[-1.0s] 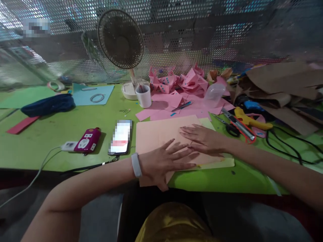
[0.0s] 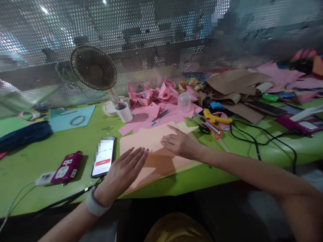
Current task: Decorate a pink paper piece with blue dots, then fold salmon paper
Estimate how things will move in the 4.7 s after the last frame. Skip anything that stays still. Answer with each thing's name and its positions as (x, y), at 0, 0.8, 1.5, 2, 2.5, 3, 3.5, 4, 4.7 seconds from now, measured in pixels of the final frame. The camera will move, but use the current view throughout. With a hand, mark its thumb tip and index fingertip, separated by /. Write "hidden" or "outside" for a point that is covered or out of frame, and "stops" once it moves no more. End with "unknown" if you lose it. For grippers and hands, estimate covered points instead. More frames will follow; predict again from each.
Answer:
folded salmon paper sheet: (150, 143) (160, 131) (159, 133) (153, 131) (128, 110) (161, 149) (162, 152) (158, 139) (158, 138)
left hand: (142, 162)/(153, 153) (132, 147)/(142, 138) (137, 146)/(149, 139) (144, 142)/(148, 133) (142, 130)/(143, 124) (136, 152)/(146, 150) (136, 165)/(146, 156) (139, 151)/(134, 157) (139, 147)/(130, 151)
right hand: (165, 145)/(160, 145) (196, 127)/(189, 125) (181, 133)/(174, 133) (178, 137)/(169, 131) (172, 118)/(169, 101) (176, 140)/(172, 141) (183, 147)/(173, 143) (174, 142)/(181, 146) (172, 139)/(181, 142)

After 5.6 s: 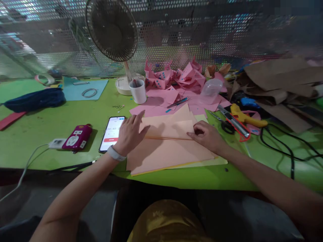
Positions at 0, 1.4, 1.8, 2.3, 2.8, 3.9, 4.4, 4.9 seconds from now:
folded salmon paper sheet: (171, 126) (175, 125) (178, 124) (178, 127) (177, 125) (172, 124) (179, 127) (174, 125)
left hand: (149, 126)/(147, 113) (165, 155)/(172, 136) (164, 155)/(171, 135) (165, 156)/(170, 136) (165, 156)/(169, 135) (162, 158)/(164, 132) (161, 148)/(167, 136) (165, 138)/(160, 138)
right hand: (187, 132)/(196, 135) (200, 125)/(197, 115) (176, 162)/(169, 138) (197, 159)/(189, 137) (179, 163)/(172, 138) (164, 142)/(176, 143) (194, 139)/(206, 141) (175, 143)/(187, 143)

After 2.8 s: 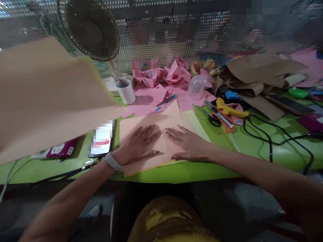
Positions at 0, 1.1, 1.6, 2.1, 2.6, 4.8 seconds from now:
left hand: (158, 154)/(160, 133) (154, 157)/(155, 131) (153, 147)/(158, 135) (157, 136)/(151, 137) (168, 139)/(156, 140) (165, 147)/(167, 130)
right hand: (171, 160)/(164, 135) (156, 140)/(167, 141) (184, 135)/(195, 136) (166, 140)/(178, 139) (166, 139)/(178, 139) (164, 106)/(158, 106)

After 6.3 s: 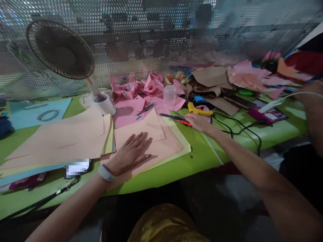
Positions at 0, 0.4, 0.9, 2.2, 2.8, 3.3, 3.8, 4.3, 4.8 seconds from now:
orange utility knife: (181, 120) (177, 124) (181, 132) (176, 138) (179, 133) (175, 135) (173, 135) (173, 136) (169, 136)
right hand: (182, 118)/(184, 124) (177, 124)/(183, 124) (180, 137)/(185, 133) (178, 141)/(177, 137) (181, 137)/(180, 132) (177, 139)/(176, 133) (175, 140)/(174, 134) (174, 140)/(173, 134) (170, 140)/(170, 135)

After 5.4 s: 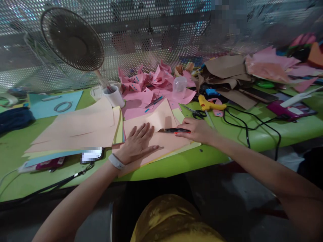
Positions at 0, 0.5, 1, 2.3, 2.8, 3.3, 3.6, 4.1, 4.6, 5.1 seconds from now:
orange utility knife: (176, 130) (181, 128) (177, 128) (171, 133) (169, 132) (167, 132) (166, 133) (162, 134) (158, 134) (187, 122)
left hand: (157, 148)/(155, 127) (163, 146)/(161, 126) (155, 151)/(152, 129) (155, 152)/(151, 129) (141, 131)/(145, 130) (139, 133)/(144, 129) (138, 133)/(144, 129) (138, 133)/(143, 129) (138, 132)/(143, 130) (143, 128)/(143, 122)
right hand: (176, 134)/(175, 129) (183, 131)/(182, 126) (178, 132)/(176, 127) (172, 135)/(170, 130) (170, 135)/(170, 129) (167, 135)/(166, 131) (166, 136)/(165, 131) (163, 137)/(161, 131) (159, 138)/(155, 131) (187, 126)/(186, 122)

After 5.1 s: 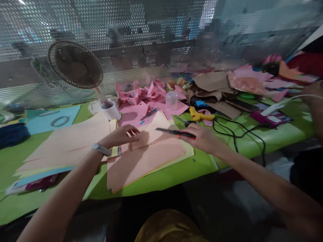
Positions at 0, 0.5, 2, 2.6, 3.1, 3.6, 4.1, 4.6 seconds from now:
folded salmon paper sheet: (154, 128) (155, 127) (152, 131) (156, 136) (141, 134) (146, 139) (145, 138) (141, 139)
orange utility knife: (181, 133) (190, 123) (199, 129) stops
salmon paper strip: (156, 136) (156, 136) (169, 90) (167, 91) stops
left hand: (138, 140)/(139, 134) (141, 142)/(140, 128) (139, 140)/(139, 131) (143, 147)/(143, 137) (130, 137)/(135, 136) (142, 155)/(148, 151) (141, 149)/(139, 152) (125, 154)/(123, 156)
right hand: (180, 137)/(179, 133) (187, 125)/(190, 123) (182, 89)/(178, 85) (156, 127)/(153, 124) (151, 132)/(148, 133) (153, 151)/(153, 151) (154, 148)/(156, 147) (155, 147)/(157, 147)

